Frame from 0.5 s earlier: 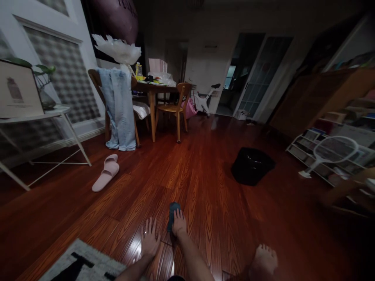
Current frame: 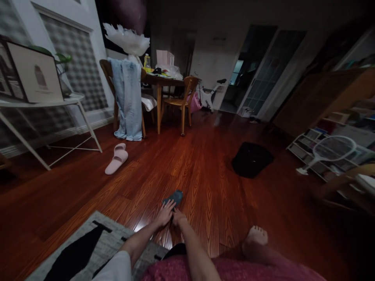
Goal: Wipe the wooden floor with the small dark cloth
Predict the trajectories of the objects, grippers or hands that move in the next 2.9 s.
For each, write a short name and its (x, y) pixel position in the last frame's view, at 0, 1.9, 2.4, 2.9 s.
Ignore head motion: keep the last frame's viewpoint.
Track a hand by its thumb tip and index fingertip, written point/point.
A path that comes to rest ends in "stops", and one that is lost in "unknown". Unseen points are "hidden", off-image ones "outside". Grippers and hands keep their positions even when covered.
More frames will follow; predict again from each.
small dark cloth: (173, 201) (146, 195) (146, 195) hidden
left hand: (169, 213)/(175, 203) (151, 208)/(150, 200) (150, 211)/(150, 202) unknown

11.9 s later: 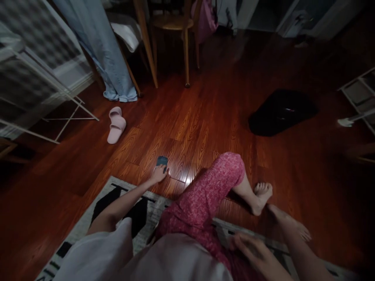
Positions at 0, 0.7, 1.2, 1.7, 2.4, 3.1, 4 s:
small dark cloth: (162, 163) (164, 162) (172, 164) (170, 168) (170, 172) (148, 153) (187, 155)
left hand: (171, 174)/(170, 168) (170, 172)/(169, 162) (174, 175)/(174, 167) (171, 177)/(173, 169) (173, 181)/(174, 171) (156, 157)/(151, 151) unknown
right hand: (229, 212)/(225, 209) (167, 203)/(168, 193) (177, 179)/(179, 170) (179, 187)/(182, 172) (184, 185)/(184, 172) (195, 174)/(197, 165) (183, 158)/(184, 151)

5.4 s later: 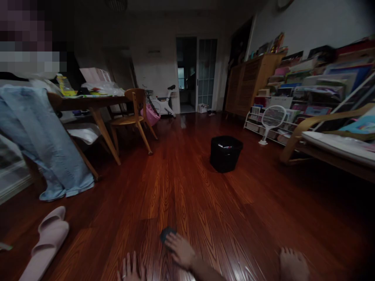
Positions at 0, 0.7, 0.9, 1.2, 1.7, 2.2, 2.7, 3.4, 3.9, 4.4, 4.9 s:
small dark cloth: (169, 237) (188, 223) (153, 255) (178, 223) (240, 231) (146, 252) (236, 218) (156, 249) (227, 215) (185, 226) (179, 221)
right hand: (169, 256)/(162, 242) (182, 238)/(182, 224) (149, 279)/(146, 260) (181, 239)/(175, 227) (229, 230)/(237, 222) (144, 278)/(140, 261) (228, 223)/(231, 214) (152, 268)/(144, 254) (220, 221)/(222, 213) (179, 242)/(180, 228) (182, 236)/(176, 225)

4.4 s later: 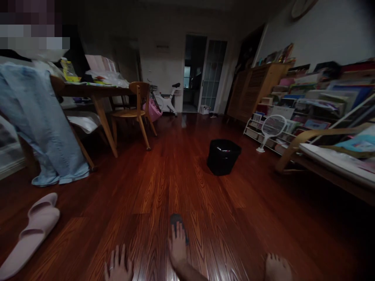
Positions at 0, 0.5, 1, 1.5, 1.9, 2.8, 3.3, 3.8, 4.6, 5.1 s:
small dark cloth: (177, 224) (171, 218) (210, 223) (148, 245) (211, 216) (168, 224) (205, 223) (149, 247) (186, 229) (173, 221)
right hand: (170, 238)/(172, 225) (173, 233)/(168, 222) (202, 230)/(206, 219) (146, 263)/(139, 251) (206, 222)/(208, 215) (168, 239)/(164, 226) (198, 232)/(202, 222) (148, 265)/(141, 255) (179, 239)/(181, 228) (172, 234)/(169, 224)

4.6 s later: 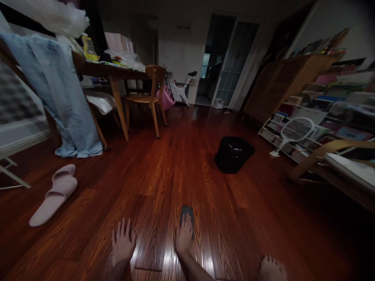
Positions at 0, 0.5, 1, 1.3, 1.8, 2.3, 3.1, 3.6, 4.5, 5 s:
small dark cloth: (186, 216) (175, 207) (225, 224) (182, 205) (185, 195) (235, 217) (146, 189) (196, 190) (184, 199) (176, 202)
left hand: (131, 232)/(129, 220) (132, 232)/(129, 219) (131, 232)/(129, 219) (131, 232)/(129, 220) (133, 233)/(131, 220) (132, 234)/(130, 220) (131, 235)/(131, 222) (132, 233)/(130, 221) (132, 232)/(130, 219) (122, 232)/(119, 217)
right hand: (179, 224)/(182, 214) (173, 218)/(171, 209) (215, 223)/(224, 218) (176, 215)/(178, 205) (184, 205)/(183, 197) (221, 212)/(228, 207) (147, 201)/(144, 193) (190, 197)/(193, 191) (184, 211)/(182, 201) unknown

